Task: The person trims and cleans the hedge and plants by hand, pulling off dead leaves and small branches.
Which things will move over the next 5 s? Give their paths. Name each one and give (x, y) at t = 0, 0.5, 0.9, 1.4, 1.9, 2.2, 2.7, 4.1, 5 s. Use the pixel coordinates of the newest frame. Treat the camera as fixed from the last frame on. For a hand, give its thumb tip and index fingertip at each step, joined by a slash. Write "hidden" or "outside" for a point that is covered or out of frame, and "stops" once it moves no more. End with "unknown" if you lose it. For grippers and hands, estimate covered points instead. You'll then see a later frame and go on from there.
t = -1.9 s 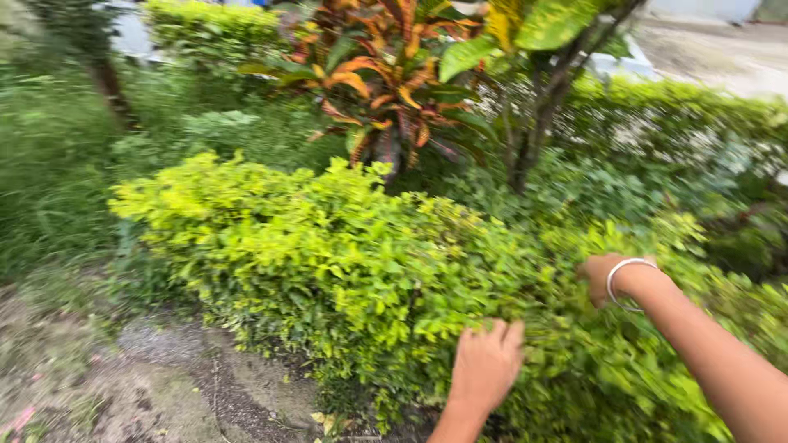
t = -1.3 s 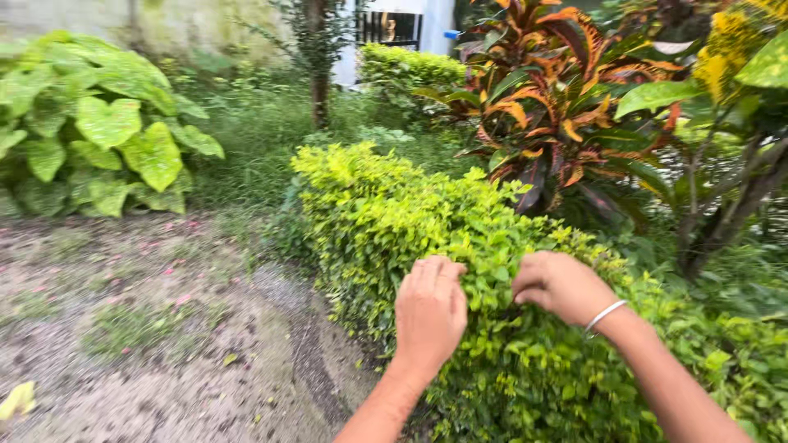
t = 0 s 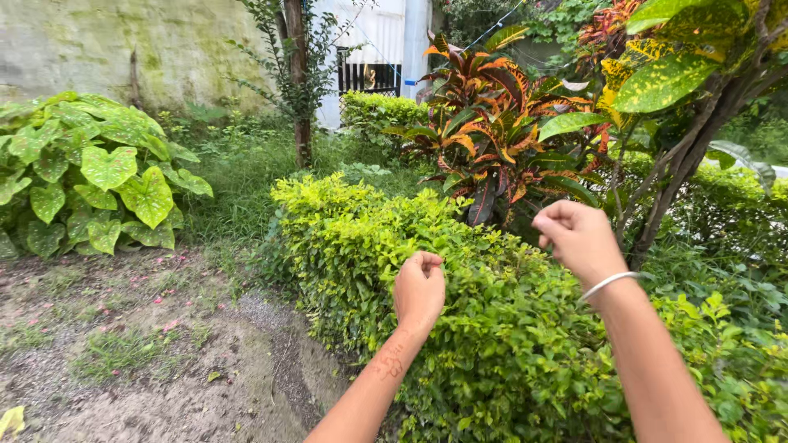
left hand: (434, 268)/(437, 265) (432, 280)/(436, 275) (419, 275)/(422, 275) (424, 282)/(426, 281) (418, 281)/(417, 273) (384, 287)/(371, 280) (514, 279)/(497, 239) (361, 267)/(351, 246) (258, 294)/(262, 270)
right hand: (535, 232)/(531, 236) (596, 253)/(605, 235) (460, 289)/(455, 278) (473, 299)/(475, 290) (599, 240)/(598, 229) (642, 252)/(642, 229) (502, 222)/(483, 236) (471, 281)/(473, 264) (328, 248)/(342, 223)

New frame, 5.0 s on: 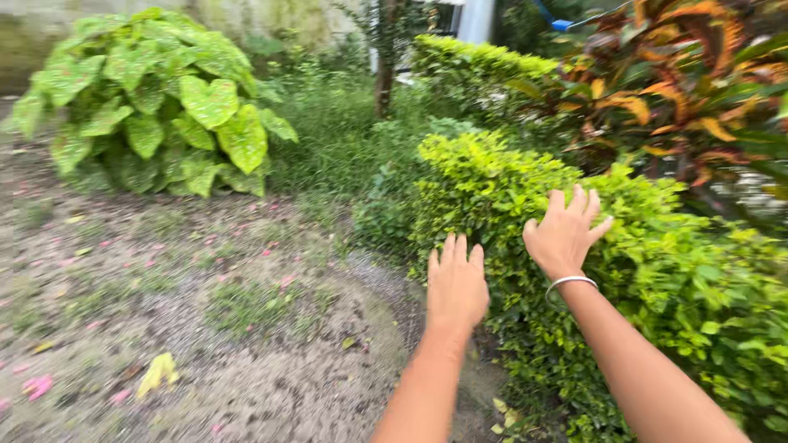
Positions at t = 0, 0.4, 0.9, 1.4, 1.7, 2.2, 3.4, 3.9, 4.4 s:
left hand: (473, 273)/(475, 245) (317, 280)/(309, 261) (435, 216)/(430, 196) (436, 283)/(432, 281) (445, 304)/(442, 300) (418, 302)/(416, 300) (476, 224)/(481, 209) (520, 173)/(521, 169) (491, 179)/(487, 167)
right hand: (535, 226)/(557, 199) (488, 241)/(505, 222) (461, 245)/(475, 224) (494, 250)/(492, 242) (465, 306)/(460, 294) (469, 320)/(472, 319) (543, 231)/(541, 232) (678, 193)/(713, 147) (568, 201)/(570, 190)

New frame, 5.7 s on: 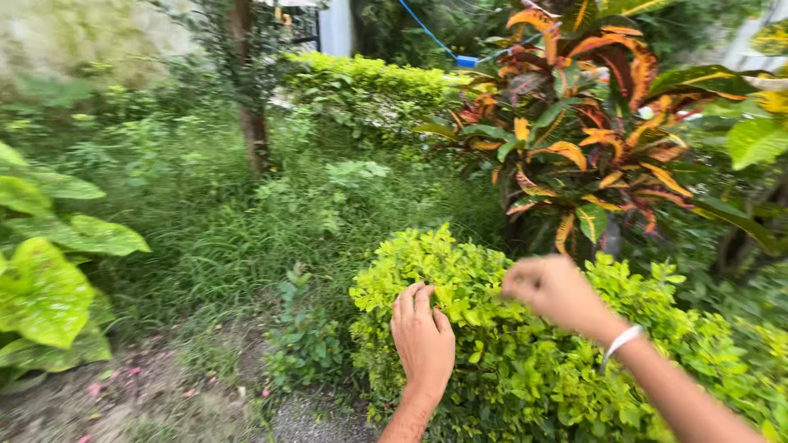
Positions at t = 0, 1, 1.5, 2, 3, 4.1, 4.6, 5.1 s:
left hand: (436, 310)/(429, 289) (433, 314)/(433, 307) (448, 338)/(446, 332) (528, 362)/(516, 327) (509, 355)/(485, 326) (490, 364)/(473, 338) (479, 362)/(468, 336) (476, 361)/(467, 335)
right hand: (508, 290)/(509, 291) (534, 270)/(526, 264) (543, 358)/(533, 303) (615, 371)/(628, 325) (606, 349)/(584, 332) (626, 269)/(620, 264) (536, 317)/(522, 277) (521, 317)/(522, 316)

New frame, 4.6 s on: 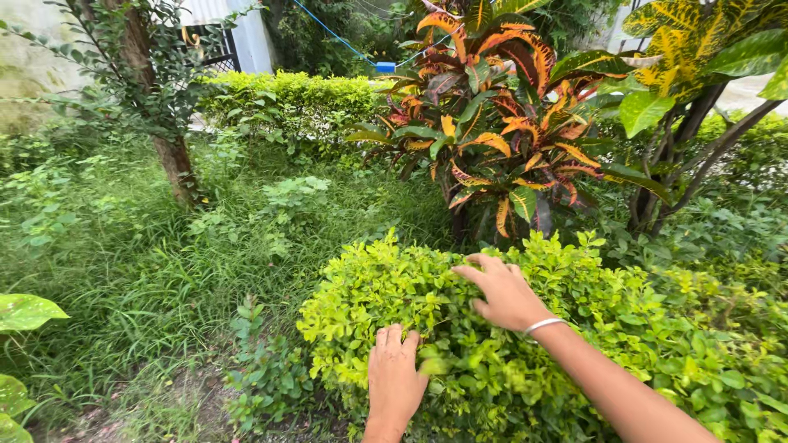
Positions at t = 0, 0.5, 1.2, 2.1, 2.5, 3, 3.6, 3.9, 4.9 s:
small green leafy sprig: (507, 318) (507, 318) (507, 318) (571, 183) hidden hidden hidden hidden hidden
left hand: (430, 362)/(415, 338) (426, 361)/(413, 338) (430, 354)/(416, 331) (425, 355)/(414, 329) (525, 344)/(511, 310) (590, 383)/(590, 344) outside outside (574, 373)/(573, 335)
right hand: (474, 305)/(455, 268) (462, 308)/(463, 306) (604, 233)/(601, 228) (592, 195)/(595, 183) (569, 296)/(572, 275) (675, 367)/(681, 353) outside outside (662, 388)/(647, 365)

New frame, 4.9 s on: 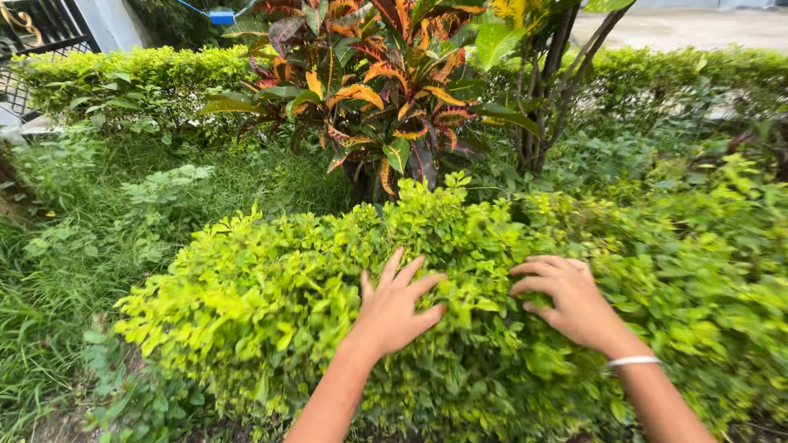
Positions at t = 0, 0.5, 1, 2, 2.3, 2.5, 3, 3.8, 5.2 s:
left hand: (442, 312)/(441, 276) (429, 312)/(436, 281) (432, 314)/(434, 279) (506, 308)/(479, 278) (585, 376)/(584, 343) outside/(582, 433) outside outside outside
right hand: (523, 307)/(509, 289) (521, 330)/(506, 303) (550, 250)/(553, 244) (669, 320)/(653, 296) (750, 360)/(748, 358) (683, 431)/(681, 405) outside outside outside

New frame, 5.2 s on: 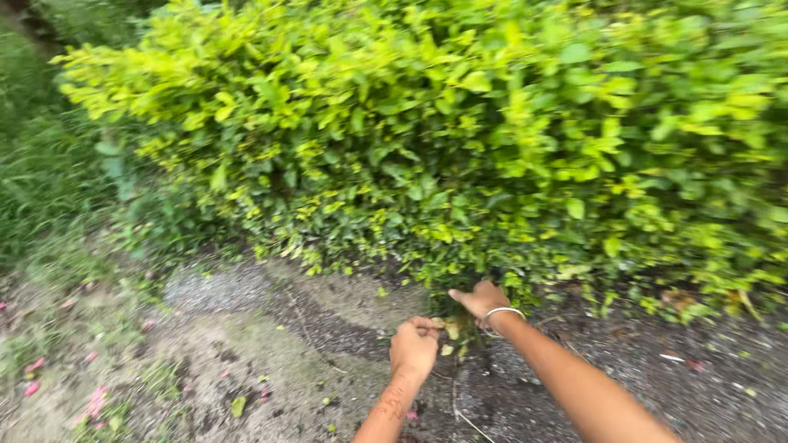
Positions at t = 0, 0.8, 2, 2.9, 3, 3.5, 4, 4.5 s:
twig with wilted yellow-brown leaves: (454, 329) (454, 329) (454, 329) (463, 330) (474, 325) (553, 215) hidden hidden
left hand: (430, 334)/(432, 329) (427, 336)/(426, 333) (453, 331)/(453, 330) (413, 336)/(415, 331) (417, 326)/(420, 321) (557, 81)/(559, 81) outside outside
right hand: (455, 295)/(474, 307) (480, 306)/(494, 316) (536, 323)/(528, 306) (480, 316)/(479, 309) (498, 325)/(493, 309) (601, 202)/(606, 179) outside outside

